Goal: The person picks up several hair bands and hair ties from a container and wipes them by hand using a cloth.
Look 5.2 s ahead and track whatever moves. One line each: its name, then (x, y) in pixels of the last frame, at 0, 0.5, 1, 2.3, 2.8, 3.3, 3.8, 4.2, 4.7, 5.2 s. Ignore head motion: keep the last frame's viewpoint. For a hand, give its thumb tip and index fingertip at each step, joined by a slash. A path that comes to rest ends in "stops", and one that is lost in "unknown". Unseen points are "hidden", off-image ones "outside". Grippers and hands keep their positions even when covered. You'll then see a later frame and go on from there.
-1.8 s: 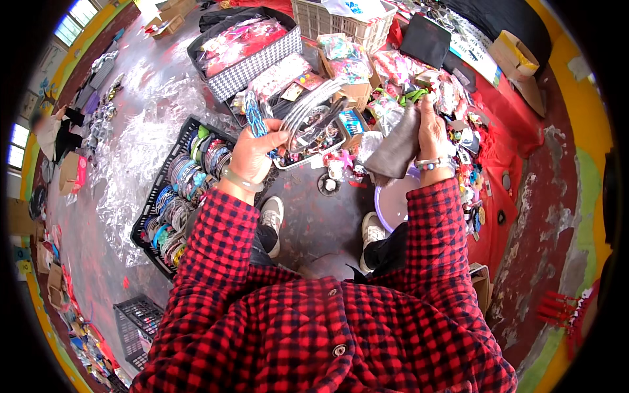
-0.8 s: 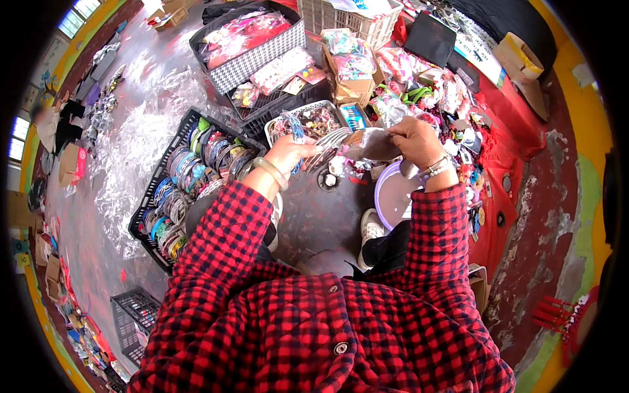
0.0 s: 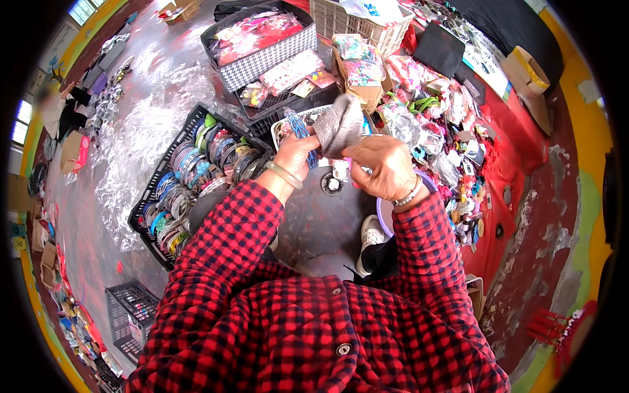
grey-brown cloth: (339, 125) (355, 133) (351, 126) (365, 135) (330, 167) (329, 170) (320, 174) (327, 172) (315, 176) (323, 169)
bunch of thin silver-grey headbands: (320, 149) hidden hidden (318, 119) (325, 120) (321, 123) (305, 135) (321, 123) (308, 134) (317, 123)
bunch of blue patterned and dark headbands: (300, 133) (317, 126) (313, 127) (286, 108) (294, 123) (291, 120) (275, 124) (294, 120) (286, 122) (292, 120)
left hand: (327, 134)/(331, 127) (343, 158)/(345, 152) (341, 157)/(345, 155) (322, 126)/(325, 129) (318, 121)/(323, 122) (318, 120)/(320, 123) (290, 105)/(297, 106) (318, 119)/(326, 126) (301, 107)/(311, 116) (314, 119)/(323, 122)
right hand: (361, 160)/(353, 151) (381, 116)/(366, 114) (373, 121)/(359, 110) (379, 118)/(371, 113) (332, 151)/(334, 149) (328, 154)/(327, 154) (328, 169)/(330, 162) (328, 160)/(335, 154) (326, 170)/(333, 160) (326, 159)/(330, 152)

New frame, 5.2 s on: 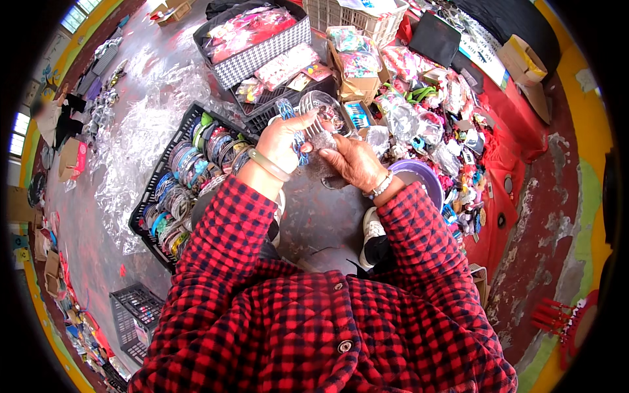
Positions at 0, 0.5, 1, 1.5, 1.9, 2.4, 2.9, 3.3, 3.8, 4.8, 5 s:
grey-brown cloth: (322, 162) (318, 169) (322, 169) (344, 156) (378, 134) (347, 142) (351, 150) (369, 144) (381, 137) stops
bunch of thin silver-grey headbands: (314, 116) (304, 130) (303, 122) (296, 116) (301, 108) (341, 107) (355, 111) (367, 113) (365, 119) (365, 128) (364, 126)
bunch of blue patterned and dark headbands: (288, 114) (279, 109) (270, 105) (256, 107) (280, 103) (315, 111) (335, 117) (346, 128) (343, 129) (350, 129) (348, 128)
left hand: (311, 112)/(320, 115) (292, 101)/(304, 105) (281, 97)/(292, 105) (262, 91)/(278, 95) (305, 117)/(310, 107) (336, 142)/(341, 132) (341, 157)/(348, 151) (339, 164)/(336, 155) (335, 162)/(339, 153) (351, 168)/(345, 161) (347, 167)/(342, 161)
right hand: (325, 152)/(329, 145) (324, 164)/(336, 160) (326, 165)/(338, 161) (350, 150)/(359, 145) (391, 119)/(384, 115) (353, 125)/(349, 116) (364, 124)/(358, 118) (384, 114)/(371, 111) (398, 110)/(385, 105) (397, 110)/(379, 111) (402, 111)/(387, 113)

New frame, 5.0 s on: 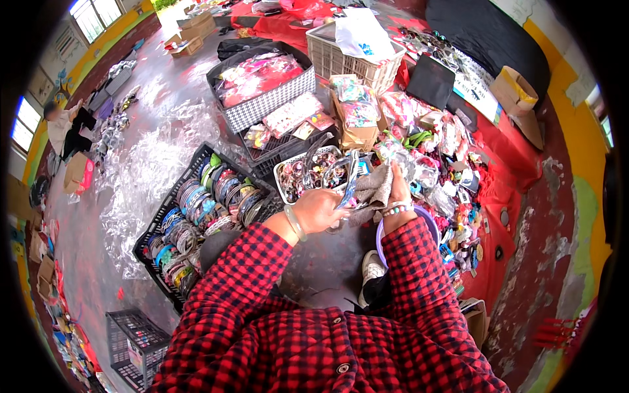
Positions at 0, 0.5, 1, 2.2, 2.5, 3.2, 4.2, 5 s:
grey-brown cloth: (374, 187) (398, 164) (354, 189) (388, 202) (383, 191) (368, 188) (377, 185) (323, 176)
bunch of thin silver-grey headbands: (362, 177) (339, 170) (340, 185) (319, 180) (323, 192) (331, 197) (332, 197) hidden
bunch of blue patterned and dark headbands: (348, 179) (309, 157) (325, 172) (289, 178) (300, 194) (307, 199) (310, 197) (297, 169)
left hand: (346, 214)/(342, 209) (325, 190)/(327, 186) (335, 209)/(338, 201) (305, 165)/(307, 167) (311, 172)/(311, 173) (324, 180)/(321, 178) (326, 181)/(326, 179) (318, 170)/(320, 160)
right hand: (397, 161)/(383, 162) (406, 154)/(401, 144) (346, 197)/(357, 195) (390, 162)/(393, 157) (381, 172)/(390, 164) (371, 185)/(371, 175) (388, 160)/(385, 154) (343, 191)/(344, 186)

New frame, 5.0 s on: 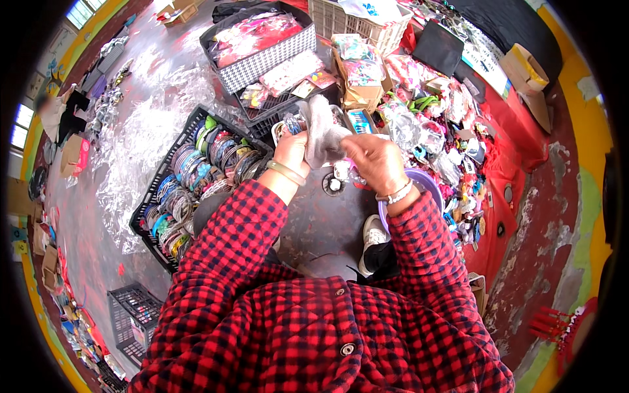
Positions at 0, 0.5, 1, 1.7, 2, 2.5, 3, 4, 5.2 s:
grey-brown cloth: (322, 133) (333, 158) (328, 144) (335, 160) (332, 166) (331, 162) (330, 167) (331, 162) (363, 142)
bunch of blue patterned and dark headbands: (294, 126) (309, 131) (300, 129) (292, 118) (287, 114) (279, 123) (288, 122) (278, 115) (291, 104)
left hand: (317, 127)/(320, 117) (329, 139)/(333, 134) (324, 137)/(329, 130) (324, 131)/(327, 131) (318, 122)/(320, 124) (292, 101)/(301, 105) (307, 115)/(316, 115) (283, 101)/(299, 109) (318, 127)/(322, 127)
right hand: (345, 148)/(346, 143) (334, 142)/(340, 130) (336, 148)/(338, 124) (326, 151)/(327, 152) (327, 155)/(323, 164) (327, 164)/(330, 166) (325, 158)/(338, 160) (325, 169)/(341, 165) (402, 120)/(387, 115)

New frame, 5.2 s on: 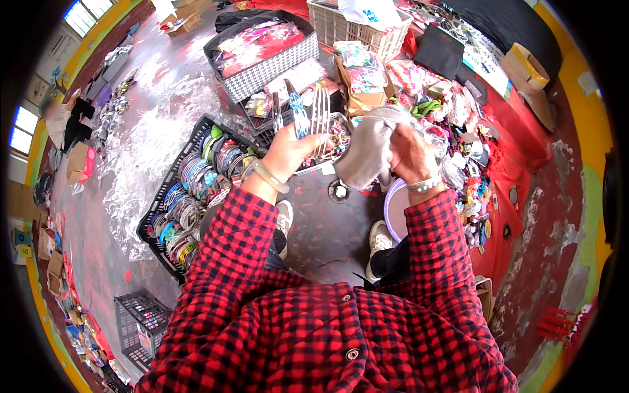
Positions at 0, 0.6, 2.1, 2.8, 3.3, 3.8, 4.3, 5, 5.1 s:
grey-brown cloth: (369, 149) (357, 168) (429, 143) (409, 150) (386, 148) (362, 155) (357, 172) (377, 148) (359, 158)
bunch of thin silver-grey headbands: (321, 120) (362, 124) (376, 178) (201, 226) (197, 222) (189, 215) stops
bunch of blue patterned and dark headbands: (297, 113) (344, 138) (362, 180) (173, 218) (180, 159) (341, 120) (362, 122) (348, 128) (351, 123)
left hand: (324, 135)/(328, 135) (342, 172)/(346, 169) (338, 205)/(339, 195) (192, 231)/(184, 226) (188, 164)/(189, 159) (342, 153)/(341, 147) (353, 165)/(359, 158) (338, 160)/(340, 154) (342, 166)/(345, 158)
right hand: (406, 127)/(392, 122) (373, 142)/(365, 137) (452, 123)/(443, 123) (429, 127)/(418, 126) (420, 134)/(398, 117) (370, 151)/(361, 143) (374, 145)/(364, 137) (384, 141)/(375, 134) (367, 144)/(360, 139)

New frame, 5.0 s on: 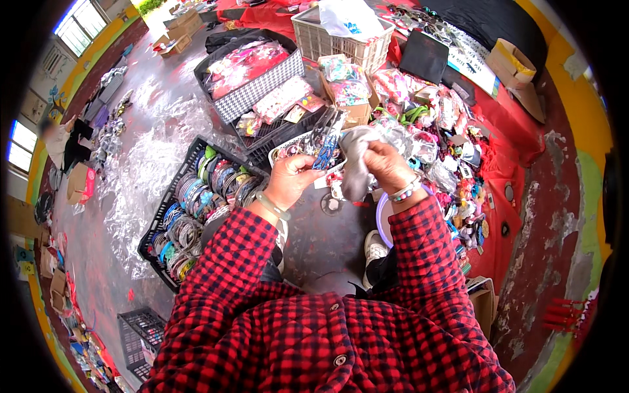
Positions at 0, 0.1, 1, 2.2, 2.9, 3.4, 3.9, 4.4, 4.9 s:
grey-brown cloth: (356, 159) (339, 170) (358, 156) (350, 176) (322, 173) (310, 186) (320, 189) (309, 192) (314, 190)
bunch of blue patterned and dark headbands: (327, 142) (330, 137) (315, 136) (336, 158) (305, 141) (295, 161) (309, 150) (298, 160) (310, 151)
left hand: (320, 174)/(321, 168) (324, 179)/(326, 172) (317, 164)/(319, 158) (337, 185)/(332, 183) (309, 150)/(321, 155) (287, 138)/(297, 150) (300, 148)/(316, 158) (289, 143)/(297, 146) (303, 147)/(315, 153)
right hand: (361, 152)/(354, 145) (345, 157)/(339, 152) (367, 139)/(358, 134) (360, 138)/(348, 140) (316, 182)/(320, 174) (309, 191)/(307, 182) (315, 182)/(316, 177) (307, 190)/(310, 186) (313, 179)/(314, 177)

